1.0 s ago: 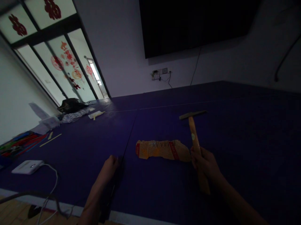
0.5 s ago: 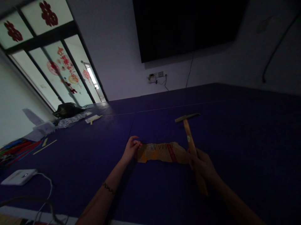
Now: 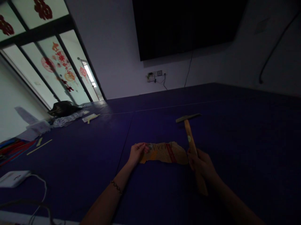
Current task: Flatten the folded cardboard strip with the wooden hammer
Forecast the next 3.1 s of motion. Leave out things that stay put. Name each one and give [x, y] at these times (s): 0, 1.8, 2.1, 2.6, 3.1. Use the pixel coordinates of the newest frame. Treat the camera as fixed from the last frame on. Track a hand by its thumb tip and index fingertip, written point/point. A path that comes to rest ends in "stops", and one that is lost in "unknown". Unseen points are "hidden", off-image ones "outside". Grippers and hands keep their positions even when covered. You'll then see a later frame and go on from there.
wooden-handled hammer: [192, 146] hidden [159, 163] [159, 162] [175, 146]
left hand: [145, 145]/[147, 146] [148, 148]/[148, 150] [149, 148]/[149, 150] stops

